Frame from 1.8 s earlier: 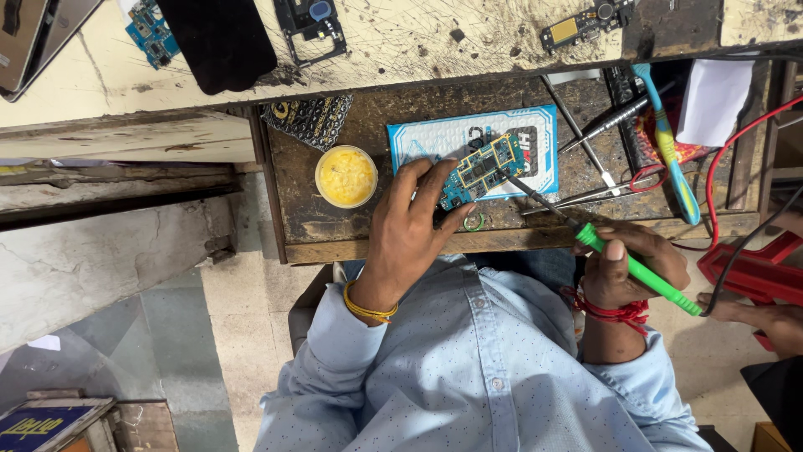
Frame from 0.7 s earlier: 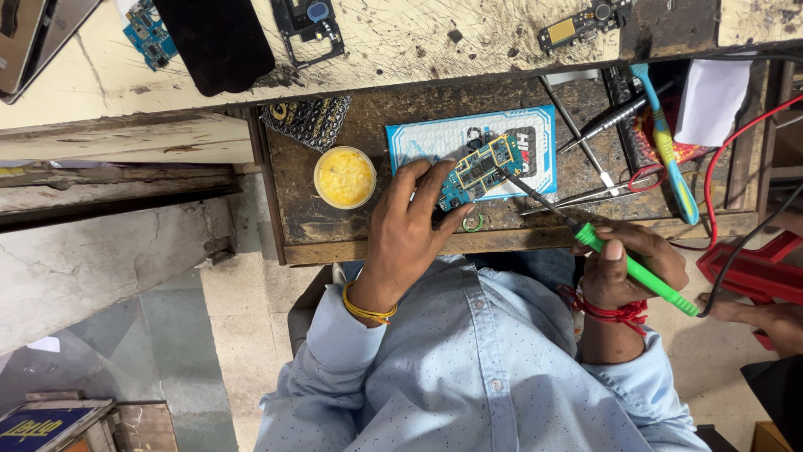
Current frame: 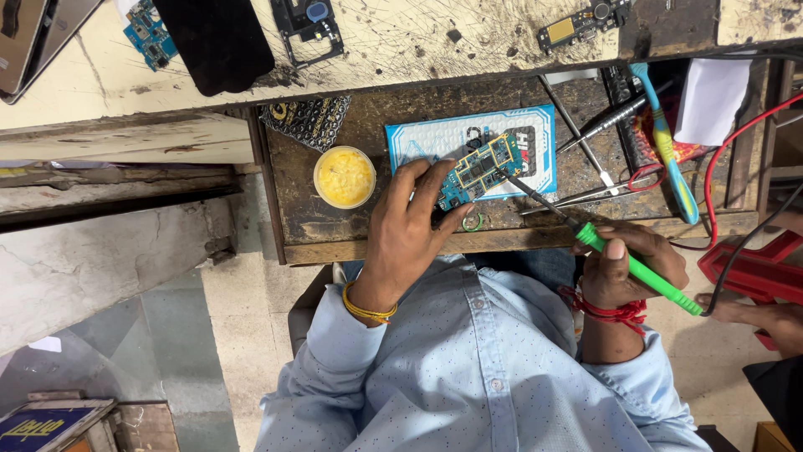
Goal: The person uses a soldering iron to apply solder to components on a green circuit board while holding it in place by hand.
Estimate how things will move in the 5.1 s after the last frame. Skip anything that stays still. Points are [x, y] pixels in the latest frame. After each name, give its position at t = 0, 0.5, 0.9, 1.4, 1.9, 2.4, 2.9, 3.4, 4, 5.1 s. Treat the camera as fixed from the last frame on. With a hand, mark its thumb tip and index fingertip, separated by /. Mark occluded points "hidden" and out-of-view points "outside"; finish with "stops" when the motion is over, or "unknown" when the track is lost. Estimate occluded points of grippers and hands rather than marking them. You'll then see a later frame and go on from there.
green-handled soldering iron: [597, 242] [596, 241] [604, 239] [603, 240] [652, 211] [596, 239] [595, 239] [589, 236] [586, 239] [582, 241]
right hand: [617, 243]/[609, 229] [616, 243]/[610, 228] [627, 239]/[620, 227] [621, 238]/[612, 226] [660, 220]/[662, 211] [614, 242]/[613, 228] [609, 241]/[606, 224] [603, 238]/[602, 221] [602, 242]/[598, 223] [588, 236]/[590, 221]

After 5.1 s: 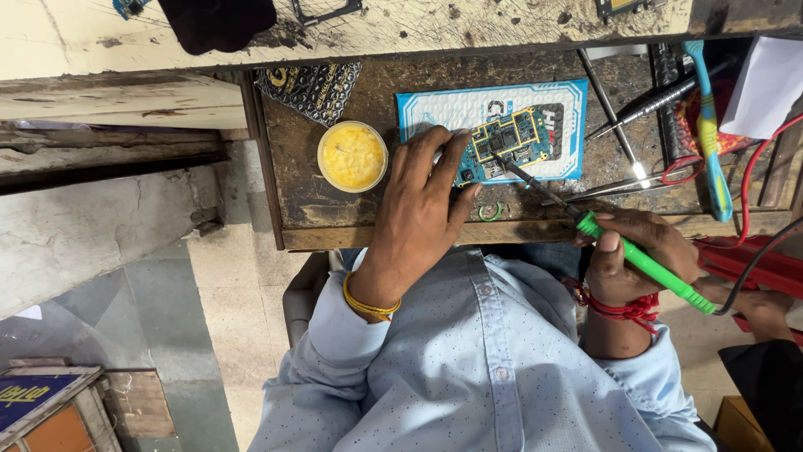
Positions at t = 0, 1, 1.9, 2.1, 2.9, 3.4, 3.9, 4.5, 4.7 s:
right hand: [609, 230]/[609, 212] [607, 237]/[605, 217] [596, 235]/[599, 216] [599, 240]/[600, 219] [599, 246]/[604, 223] [601, 235]/[602, 218] stops

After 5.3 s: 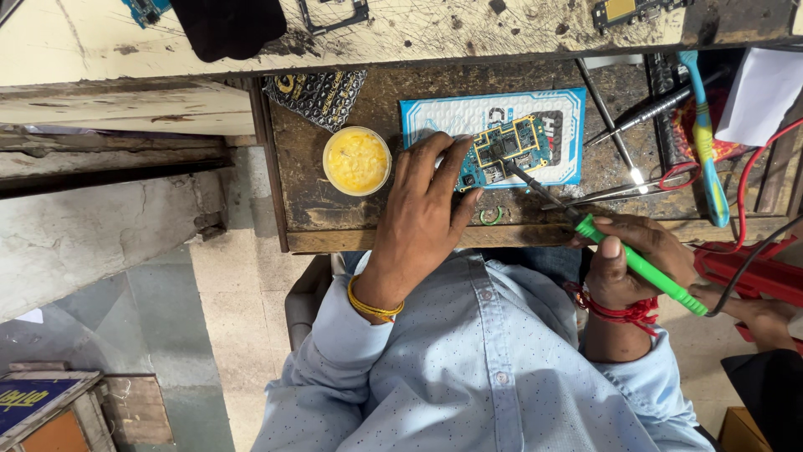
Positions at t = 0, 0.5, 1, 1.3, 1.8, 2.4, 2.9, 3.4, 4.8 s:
green-handled soldering iron: [598, 236] [595, 233] [597, 233] [592, 234] [589, 234] [586, 237] [587, 236] [584, 236] [618, 228]
right hand: [610, 245]/[607, 224] [603, 234]/[600, 215] [608, 237]/[599, 217] [596, 235]/[595, 218] [595, 234]/[595, 216] [588, 240]/[590, 218] [593, 241]/[594, 219] [588, 240]/[589, 219] [622, 234]/[607, 217]

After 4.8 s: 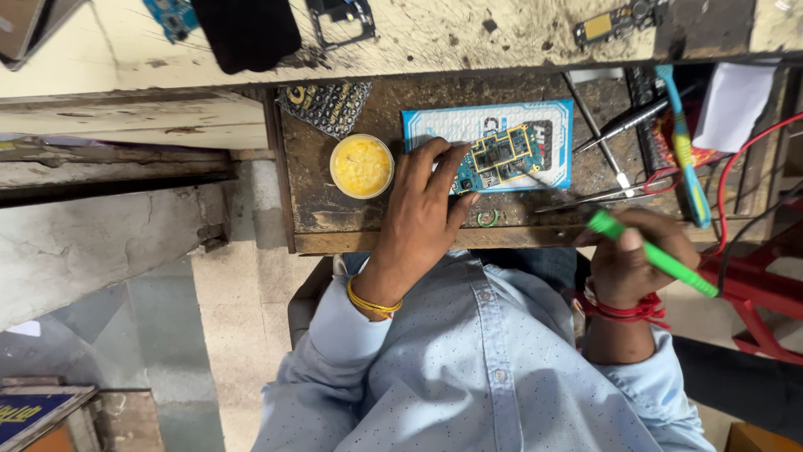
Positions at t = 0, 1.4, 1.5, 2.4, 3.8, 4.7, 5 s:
green-handled soldering iron: [615, 230] [631, 156] [629, 163] [643, 172] [633, 179] [629, 184] [639, 180]
left hand: [475, 199]/[463, 144] [465, 188]/[457, 151] [459, 197]/[451, 154] [459, 194]/[452, 136] stops
right hand: [619, 235]/[604, 219] [644, 147]/[630, 150] [633, 153]/[622, 159] [648, 157]/[639, 165] [637, 167]/[631, 171] [629, 170]/[624, 176] [642, 167]/[632, 175]

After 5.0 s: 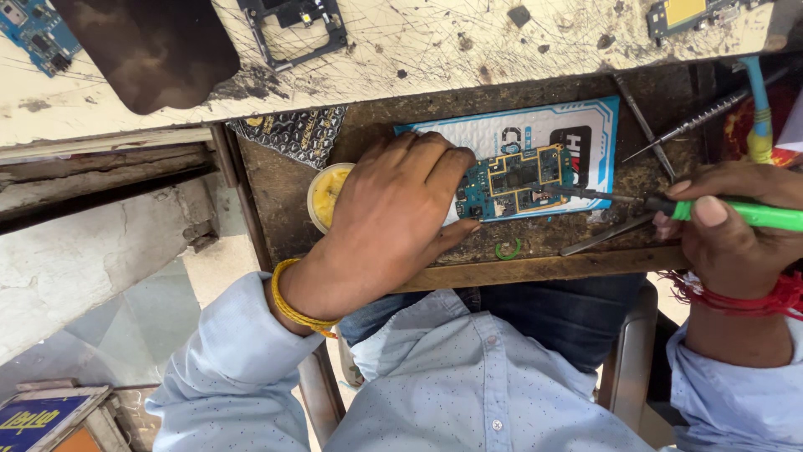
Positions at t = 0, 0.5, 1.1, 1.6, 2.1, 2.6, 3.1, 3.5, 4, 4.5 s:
green-handled soldering iron: [698, 211] [702, 216] [698, 221] [697, 215] [698, 219] [696, 218] [683, 219] [680, 217] [678, 218] [663, 222]
right hand: [705, 200]/[686, 200] [714, 206]/[687, 206] [710, 207]/[691, 202] [707, 205]/[687, 196] [705, 202]/[689, 198] [704, 206]/[689, 197] [687, 206]/[675, 199] [685, 205]/[672, 198] [687, 208]/[676, 200] [668, 215]/[662, 200]

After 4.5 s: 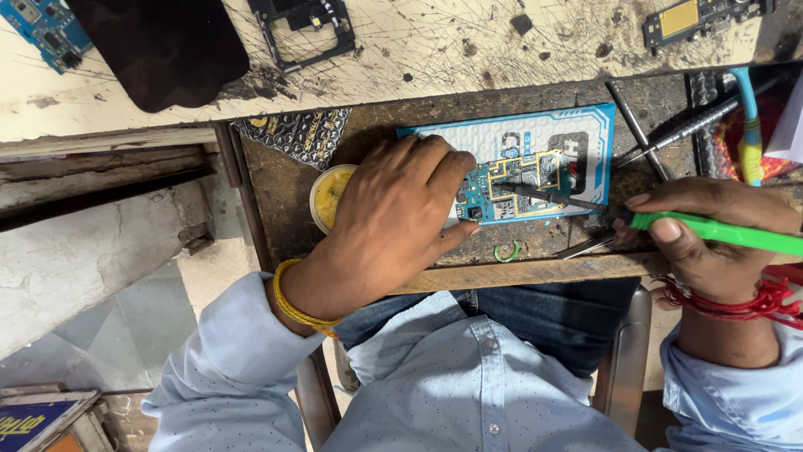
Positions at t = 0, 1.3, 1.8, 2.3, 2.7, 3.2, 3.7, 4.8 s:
green-handled soldering iron: [656, 222] [653, 219] [654, 218] [662, 212] [659, 215] [659, 213] [662, 212] [671, 212]
right hand: [661, 215]/[655, 202] [647, 215]/[646, 196] [649, 214]/[649, 199] [663, 211]/[658, 197] [662, 209]/[656, 198] [659, 206]/[655, 196] [660, 200]/[656, 191] [672, 199]/[664, 190]

